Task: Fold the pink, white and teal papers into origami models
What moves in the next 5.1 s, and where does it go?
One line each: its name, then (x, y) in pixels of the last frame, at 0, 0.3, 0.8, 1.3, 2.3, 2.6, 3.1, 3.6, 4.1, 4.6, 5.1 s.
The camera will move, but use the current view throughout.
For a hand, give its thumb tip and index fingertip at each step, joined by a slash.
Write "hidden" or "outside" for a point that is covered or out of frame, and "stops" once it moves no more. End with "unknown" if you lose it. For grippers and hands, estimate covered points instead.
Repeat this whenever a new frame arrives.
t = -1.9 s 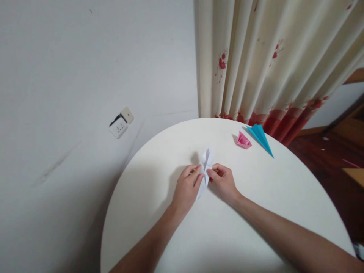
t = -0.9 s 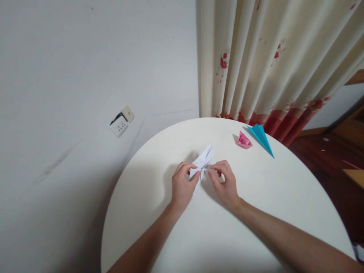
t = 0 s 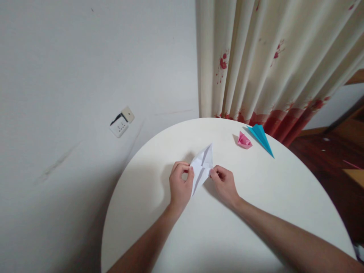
white origami paper: (202, 167) (207, 168) (200, 169) (201, 169) (206, 169) (205, 189) (209, 185) (207, 174) (203, 177) (209, 166) (205, 168)
left hand: (191, 168)/(193, 172) (195, 173)/(198, 177) (187, 169)/(185, 173) (189, 172)/(188, 176) (194, 167)/(193, 160) (205, 184)/(204, 176) (210, 186)/(204, 173) (202, 177)/(202, 176) (198, 176)/(196, 179) (212, 180)/(206, 177) (211, 184)/(212, 177)
right hand: (210, 169)/(211, 179) (212, 167)/(212, 176) (210, 168)/(212, 160) (210, 173)/(210, 166) (209, 166)/(216, 167) (204, 186)/(211, 182) (210, 182)/(221, 181) (218, 179)/(226, 184) (217, 176)/(213, 170) (215, 176)/(216, 181) (216, 179)/(211, 167)

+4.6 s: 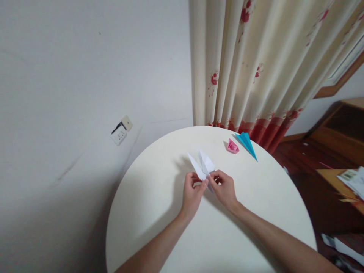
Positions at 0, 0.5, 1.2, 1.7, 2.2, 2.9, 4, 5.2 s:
white origami paper: (203, 168) (199, 170) (204, 178) (202, 173) (203, 181) (202, 184) (203, 170) (202, 179)
left hand: (205, 179)/(200, 177) (205, 183)/(206, 178) (200, 179)/(200, 181) (199, 180)/(199, 167) (198, 178)/(201, 171) (196, 179)/(207, 177) (195, 180)/(201, 168) (196, 178)/(201, 175)
right hand: (208, 176)/(209, 180) (209, 179)/(204, 169) (212, 173)/(212, 170) (209, 178)/(206, 165) (207, 179)/(206, 173) (209, 185)/(205, 180) (209, 185)/(207, 186) (210, 183)/(208, 187)

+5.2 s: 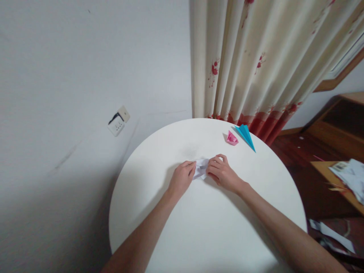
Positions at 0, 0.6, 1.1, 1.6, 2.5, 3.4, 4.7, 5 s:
white origami paper: (201, 168) (194, 161) (201, 170) (205, 180) (206, 177) (176, 166) (176, 187) (168, 178)
left hand: (195, 167)/(200, 164) (177, 156)/(181, 161) (190, 164)/(194, 162) (191, 165)/(198, 167) (190, 161)/(189, 161) (151, 145)/(159, 146) (185, 185)/(185, 172) (176, 179)/(177, 166)
right hand: (209, 172)/(207, 175) (210, 169)/(209, 170) (208, 172)/(210, 177) (213, 164)/(212, 160) (221, 154)/(222, 158) (210, 168)/(197, 164) (190, 174)/(192, 161) (208, 165)/(208, 155)

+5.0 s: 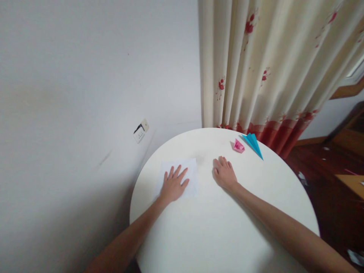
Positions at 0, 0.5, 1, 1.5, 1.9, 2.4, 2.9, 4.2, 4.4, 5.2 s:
white origami paper: (179, 177) (169, 159) (166, 161) stops
pink origami paper: (239, 147) (239, 145) (209, 166) (207, 171) (204, 165) (203, 175) (207, 170) (212, 178) (212, 175) (210, 170)
left hand: (186, 180)/(187, 169) (172, 158)/(173, 150) (206, 167)/(208, 165) (205, 169)/(207, 170) (195, 161)/(194, 164) (195, 163)/(188, 163) (204, 173)/(203, 174) (206, 173)/(204, 176) (206, 172)/(203, 175) (204, 167)/(203, 168)
right hand: (215, 169)/(215, 160) (244, 150)/(244, 145) (214, 173)/(213, 176) (210, 175)/(211, 181) (221, 166)/(221, 174) (213, 171)/(214, 180) (219, 166)/(220, 174) (214, 171)/(209, 174) (219, 169)/(217, 178) (218, 173)/(214, 172)

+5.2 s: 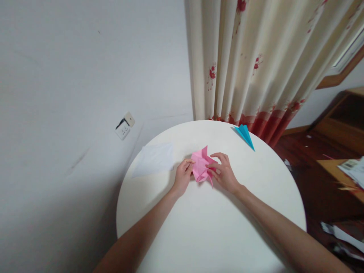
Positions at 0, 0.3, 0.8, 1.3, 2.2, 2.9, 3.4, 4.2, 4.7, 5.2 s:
pink origami paper: (202, 165) (201, 166) (203, 165) (199, 170) (200, 167) (217, 147) (217, 167) (210, 177) (195, 166) (152, 159)
left hand: (195, 163)/(194, 164) (194, 163)/(192, 163) (198, 171)/(198, 157) (191, 171)/(194, 155) (183, 161)/(183, 163) (193, 165)/(192, 167) (200, 176)/(197, 172) (192, 165)/(189, 163) (176, 157)/(180, 155) (143, 155)/(142, 153)
right hand: (210, 168)/(207, 167) (208, 170)/(205, 171) (210, 170)/(208, 172) (216, 167)/(213, 162) (227, 169)/(223, 172) (247, 143)/(251, 145) (236, 149)/(239, 152) (228, 153)/(232, 156) (226, 160)/(224, 156) (223, 163)/(219, 164)

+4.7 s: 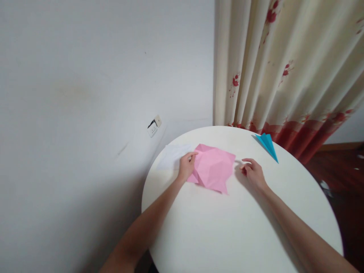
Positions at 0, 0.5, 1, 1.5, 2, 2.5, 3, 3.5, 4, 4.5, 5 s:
pink origami paper: (212, 168) (173, 156) (174, 155) (173, 151) stops
teal paper airplane: (267, 145) (267, 145) (267, 145) (270, 141) (261, 139) (221, 149) (226, 150) (232, 153) (235, 156) (229, 149) (229, 150)
left hand: (195, 156)/(198, 154) (167, 151)/(166, 149) (185, 154)/(181, 148) (183, 146)/(181, 139) (221, 168)/(225, 168) (220, 168)/(217, 157) (219, 167)/(216, 155) (222, 174)/(221, 159) (221, 169)/(226, 169) (217, 163)/(215, 161) (217, 165)/(216, 158)
right hand: (243, 165)/(242, 162) (240, 168)/(236, 169) (244, 162)/(240, 161) (274, 153)/(273, 152) (265, 152)/(261, 154) (223, 165)/(222, 171) (224, 166)/(226, 174) (224, 168)/(227, 173) (220, 170)/(221, 175) (224, 166)/(225, 173) (225, 166)/(223, 170)

